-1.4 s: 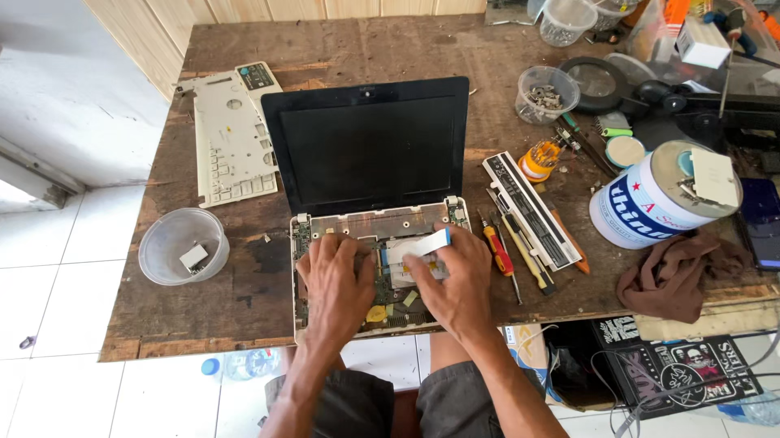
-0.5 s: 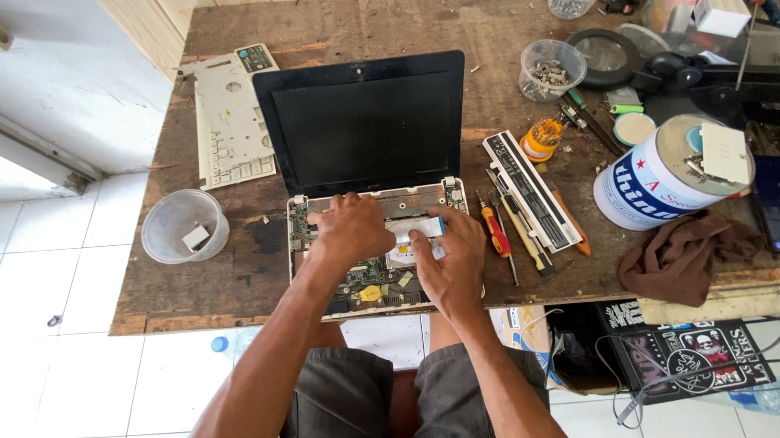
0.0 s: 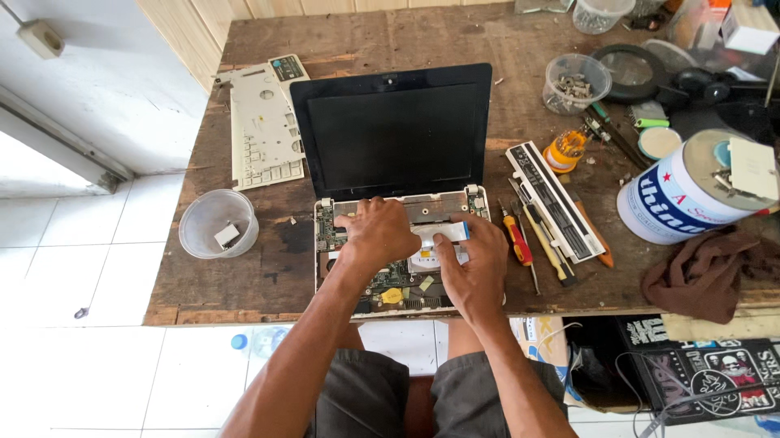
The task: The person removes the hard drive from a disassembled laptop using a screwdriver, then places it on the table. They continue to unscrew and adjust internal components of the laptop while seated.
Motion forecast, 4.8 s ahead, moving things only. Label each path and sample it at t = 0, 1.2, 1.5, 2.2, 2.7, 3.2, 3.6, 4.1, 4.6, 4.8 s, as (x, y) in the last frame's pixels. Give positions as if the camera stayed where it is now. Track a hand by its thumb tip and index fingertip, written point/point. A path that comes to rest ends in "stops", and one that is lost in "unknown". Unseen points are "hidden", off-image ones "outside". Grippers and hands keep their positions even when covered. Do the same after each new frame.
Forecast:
wide white ribbon cable with blue ends: (438, 234) (406, 238) (183, 297) (205, 287) (216, 288) stops
left hand: (403, 239)/(397, 225) (400, 259)/(391, 250) (206, 314)/(200, 324) (209, 295)/(202, 283) (322, 294)/(329, 279) (396, 260)/(389, 260) (410, 253)/(398, 252) (391, 265)/(400, 250) (407, 259)/(406, 260) (412, 256)/(403, 258)
right hand: (436, 235)/(440, 234) (447, 236)/(446, 230) (443, 237)/(443, 234) (421, 256)/(427, 248) (425, 249)/(430, 237) (429, 248)/(431, 241) (431, 248)/(434, 243) (423, 258)/(426, 253) (438, 253)/(431, 243) (429, 257)/(428, 252)

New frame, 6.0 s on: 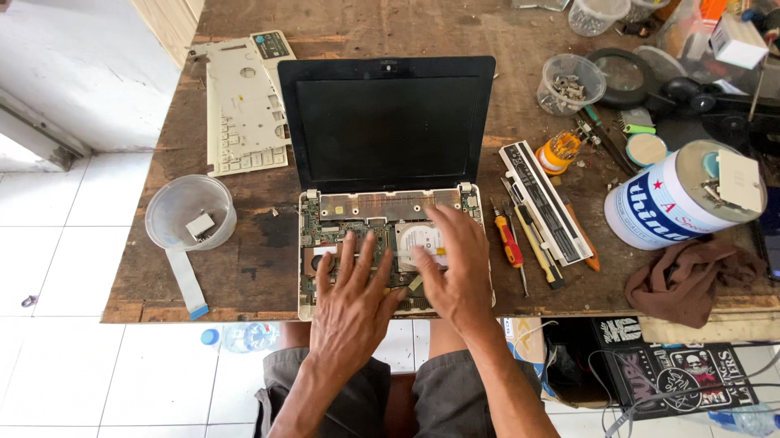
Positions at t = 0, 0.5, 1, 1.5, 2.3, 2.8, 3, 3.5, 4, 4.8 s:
narrow ribbon cable with yellow tape: (433, 252) (433, 252) (433, 252) hidden hidden hidden hidden (458, 248) (343, 267) (162, 292)
left hand: (402, 292)/(388, 251) (396, 319)/(379, 275) (410, 279)/(406, 243) (448, 253)/(438, 250) (447, 255)/(437, 254) (454, 256)/(437, 258) (453, 252)/(437, 261) (453, 261)/(451, 247) (334, 276)/(340, 279) (294, 270)/(299, 265)
right hand: (415, 247)/(427, 208) (427, 243)/(429, 215) (474, 254)/(478, 229) (483, 256)/(478, 241) (466, 248)/(478, 237) (490, 252)/(483, 241) stops

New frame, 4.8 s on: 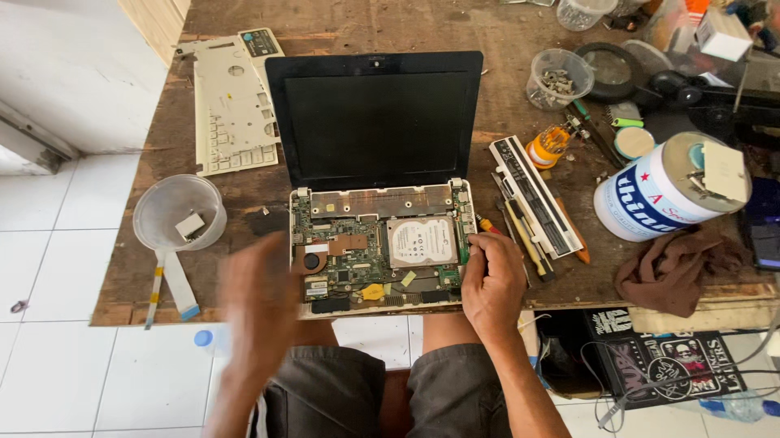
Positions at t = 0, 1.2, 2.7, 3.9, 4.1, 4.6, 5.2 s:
left hand: (289, 269)/(293, 263) (377, 317)/(354, 269) (355, 296)/(294, 230) (354, 296)/(278, 230) (350, 295)/(277, 231) (352, 295)/(278, 232) (353, 296)/(295, 235)
right hand: (479, 248)/(471, 237) (452, 254)/(464, 220) (406, 271)/(416, 236) (391, 276)/(415, 229) (356, 280)/(378, 231) (373, 293)/(383, 251) (372, 306)/(375, 262)

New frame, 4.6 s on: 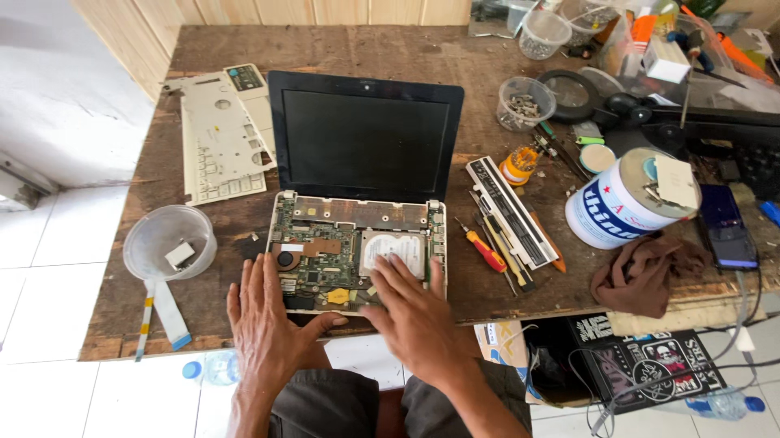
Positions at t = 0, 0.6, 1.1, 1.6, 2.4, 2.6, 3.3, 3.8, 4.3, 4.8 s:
left hand: (341, 314)/(267, 256) (342, 316)/(283, 259) (340, 316)/(282, 258) (342, 317)/(276, 257) (344, 318)/(255, 261) (333, 316)/(261, 273) (306, 320)/(272, 291) stops
right hand: (361, 311)/(369, 270) (360, 323)/(362, 281) (350, 301)/(358, 253) (356, 286)/(371, 241) (390, 305)/(388, 272) (397, 293)/(403, 253) (400, 288)/(406, 256) (402, 286)/(406, 256) (401, 287)/(407, 255) (410, 284)/(426, 250)

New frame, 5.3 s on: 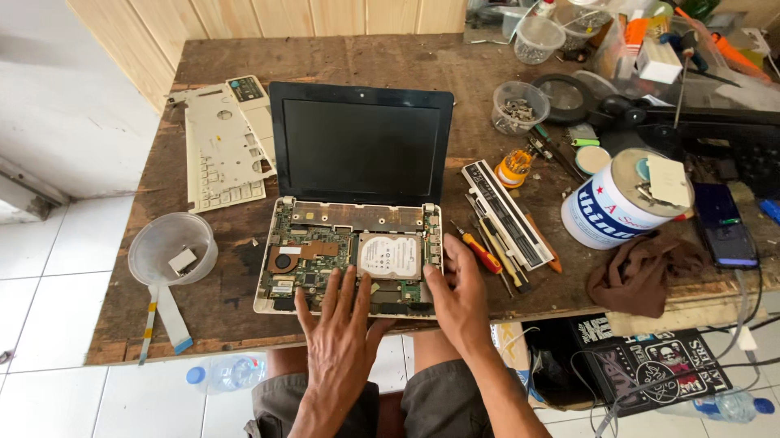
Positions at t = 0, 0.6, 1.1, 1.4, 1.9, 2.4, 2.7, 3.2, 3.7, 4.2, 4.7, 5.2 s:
open disassembled laptop: (358, 204) (370, 208) (400, 216) (377, 210) (355, 192) (361, 196) (387, 210) (391, 208) (371, 215) (365, 221) (363, 227) (364, 229)
left hand: (391, 320)/(366, 274) (355, 319)/(369, 277) (390, 328)/(403, 275) (330, 334)/(347, 262) (310, 284)/(308, 232) (321, 292)/(318, 241) (394, 340)/(409, 287) (362, 286)/(368, 256) (330, 300)/(294, 267) (329, 312)/(296, 284) (335, 319)/(295, 291) (397, 299)/(388, 262)
right hand: (429, 268)/(448, 237) (428, 285)/(436, 244) (418, 320)/(462, 258) (423, 272)/(413, 253) (379, 257)/(378, 237) (376, 265)/(377, 227) (429, 277)/(427, 245) (465, 266)/(470, 234) (445, 266)/(464, 238) (392, 303)/(378, 272) (427, 298)/(430, 283) (450, 291)/(448, 276)

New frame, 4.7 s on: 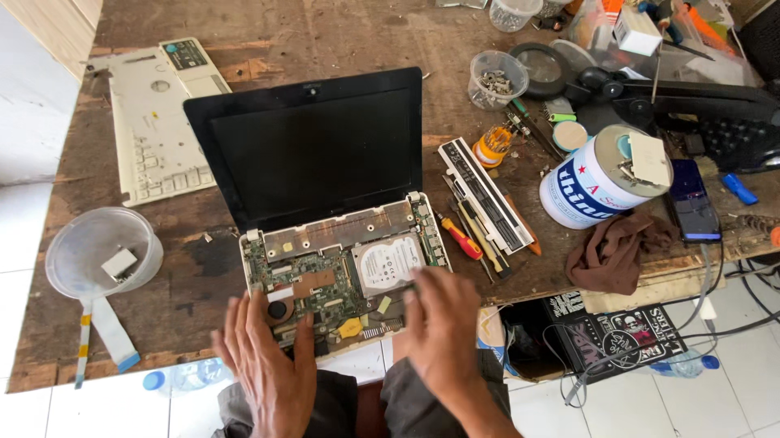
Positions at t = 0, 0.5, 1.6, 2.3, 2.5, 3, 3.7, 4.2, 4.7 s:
red and yellow screwdriver: (461, 238) (461, 238) (475, 229) (450, 221) (434, 219) (418, 214) (429, 216) (437, 219) (436, 215)
left hand: (306, 320)/(258, 292) (374, 294)/(362, 255) (379, 304)/(357, 250) (379, 302)/(350, 246) (380, 304)/(349, 247) (397, 266)/(384, 237) (416, 239)/(407, 246) stops
right hand: (407, 292)/(409, 275) (429, 281)/(426, 265) (473, 230)/(471, 212) (438, 227)/(441, 211) (418, 222)/(435, 225) (410, 223)/(403, 201) (427, 225)/(419, 199) (419, 213)/(427, 213) (427, 223)/(423, 195)

